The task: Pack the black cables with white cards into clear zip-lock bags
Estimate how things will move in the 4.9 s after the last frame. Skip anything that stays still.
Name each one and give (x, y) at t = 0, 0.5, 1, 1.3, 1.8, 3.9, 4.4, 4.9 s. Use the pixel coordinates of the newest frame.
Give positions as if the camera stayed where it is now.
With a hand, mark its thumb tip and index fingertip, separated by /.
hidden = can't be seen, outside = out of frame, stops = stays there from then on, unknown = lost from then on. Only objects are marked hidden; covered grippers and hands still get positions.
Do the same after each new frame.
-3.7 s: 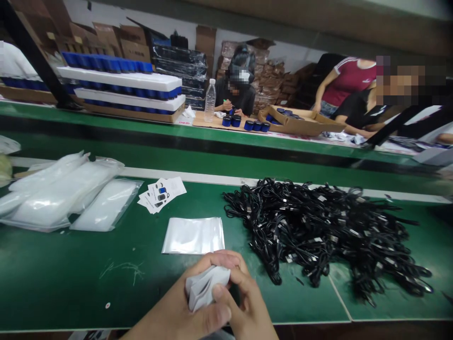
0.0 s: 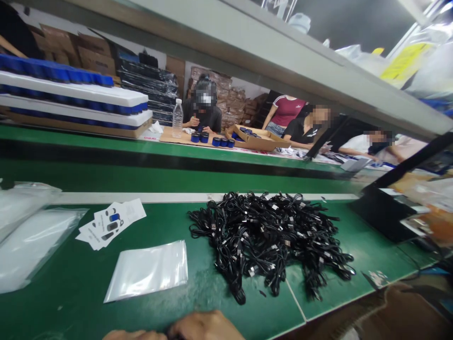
thick stack of white folded cards: hidden outside (183, 339) (179, 326) (158, 281) (169, 216) stops
thin stack of white printed cards: (111, 222) (111, 222) (111, 222) (111, 222) (111, 222) (111, 222) (111, 222) (109, 234)

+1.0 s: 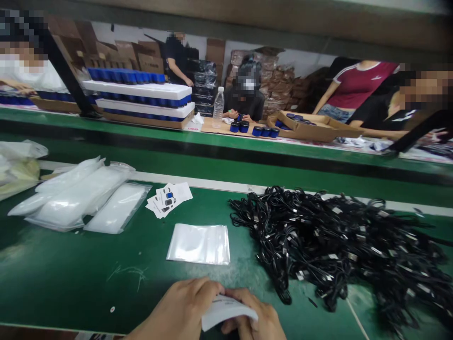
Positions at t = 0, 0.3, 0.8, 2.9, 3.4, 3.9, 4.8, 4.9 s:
thick stack of white folded cards: (228, 310) (224, 298) (207, 254) (213, 200) stops
thin stack of white printed cards: (168, 198) (168, 198) (168, 198) (168, 198) (168, 198) (169, 206) (161, 205) (183, 244)
left hand: (203, 306)/(223, 297) (201, 292)/(216, 298) (198, 256)/(212, 239) (174, 198)/(162, 188) (166, 199)/(161, 194) (167, 201)/(164, 194) (158, 201)/(159, 188) (171, 230)/(178, 223)

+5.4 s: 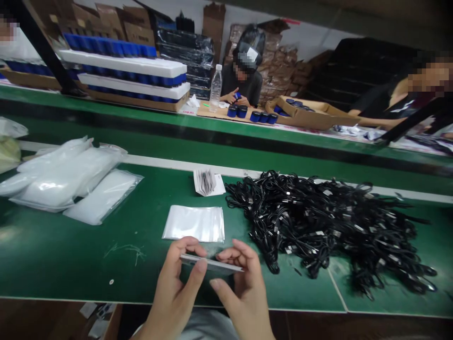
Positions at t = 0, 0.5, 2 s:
thin stack of white printed cards: (212, 263) (213, 265) (193, 277)
left hand: (200, 256)/(196, 244) (197, 249)/(203, 253) (189, 237)/(191, 224)
right hand: (217, 275)/(234, 243) (223, 276)/(224, 252) (222, 279)/(206, 274)

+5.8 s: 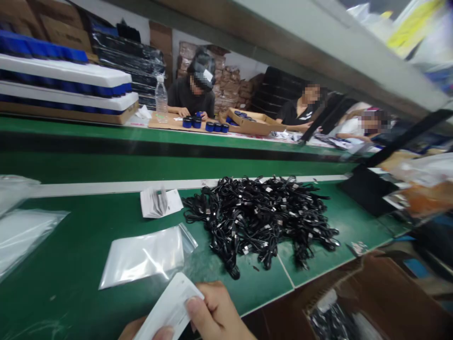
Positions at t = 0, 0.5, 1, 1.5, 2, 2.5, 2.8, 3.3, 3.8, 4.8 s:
thick stack of white folded cards: (160, 202) (160, 202) (160, 202) (160, 202) (160, 202) (160, 202) (160, 202) (144, 211) (152, 203) (159, 211)
thin stack of white printed cards: (170, 310) (166, 314) (164, 295) (173, 272) (173, 255) (184, 210) (174, 194) hidden hidden hidden
clear zip-lock bag: (185, 242) (185, 242) (185, 242) (185, 242) (185, 242) (185, 242) (185, 242) (185, 242) (185, 242) (193, 258)
right hand: (189, 303)/(186, 329) (187, 296)/(189, 329) (183, 286)/(183, 311) (178, 274)/(179, 239) (183, 252)/(185, 226) (186, 208)/(181, 206) (168, 185)/(170, 187) (141, 201)/(142, 200) (157, 233)/(161, 192) (199, 247)/(195, 228)

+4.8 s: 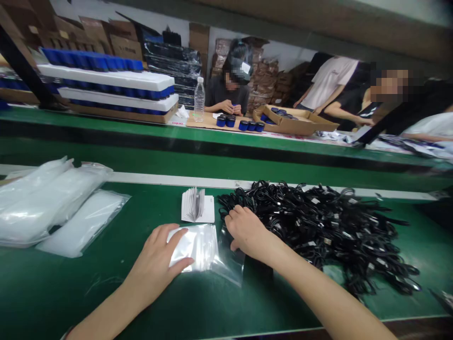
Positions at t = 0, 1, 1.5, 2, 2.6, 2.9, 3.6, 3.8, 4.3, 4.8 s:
clear zip-lock bag: (229, 258) (211, 290) (205, 287) (187, 292) (171, 298) (174, 299) (174, 296) (170, 303) (175, 291) (169, 293)
left hand: (189, 254)/(187, 234) (206, 276)/(201, 287) (200, 274)/(193, 290) (189, 310)/(187, 292) (183, 324)/(186, 312) (183, 321)/(193, 312) (186, 308)/(188, 325) (193, 309)/(189, 332) (178, 310)/(178, 327) (174, 302)/(168, 324)
right hand: (232, 246)/(229, 228) (221, 285)/(223, 286) (221, 286)/(219, 274) (201, 300)/(198, 295) (187, 314)/(190, 319) (185, 324)/(185, 328) (197, 328)/(185, 304) (202, 322)/(184, 306) (207, 293)/(202, 304) (201, 240)/(206, 239)

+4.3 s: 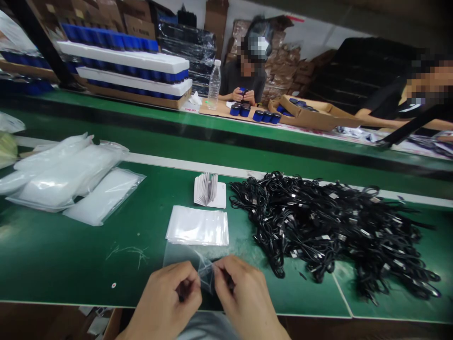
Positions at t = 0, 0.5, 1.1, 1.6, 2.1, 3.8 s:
clear zip-lock bag: (190, 263) (185, 264) (182, 254) (173, 223) (173, 222) (198, 263)
single white printed card: hidden hidden (220, 191) (187, 281) (204, 288) (197, 256)
left hand: (191, 281)/(191, 295) (187, 273)/(182, 291) (187, 260)/(181, 283) (170, 235)/(169, 251) (169, 238)/(168, 254) (212, 286)/(211, 296)
right hand: (220, 269)/(214, 279) (215, 221)/(219, 221) (222, 193)/(222, 199) (203, 287)/(199, 292) (209, 289)/(197, 280) (261, 278)/(244, 258)

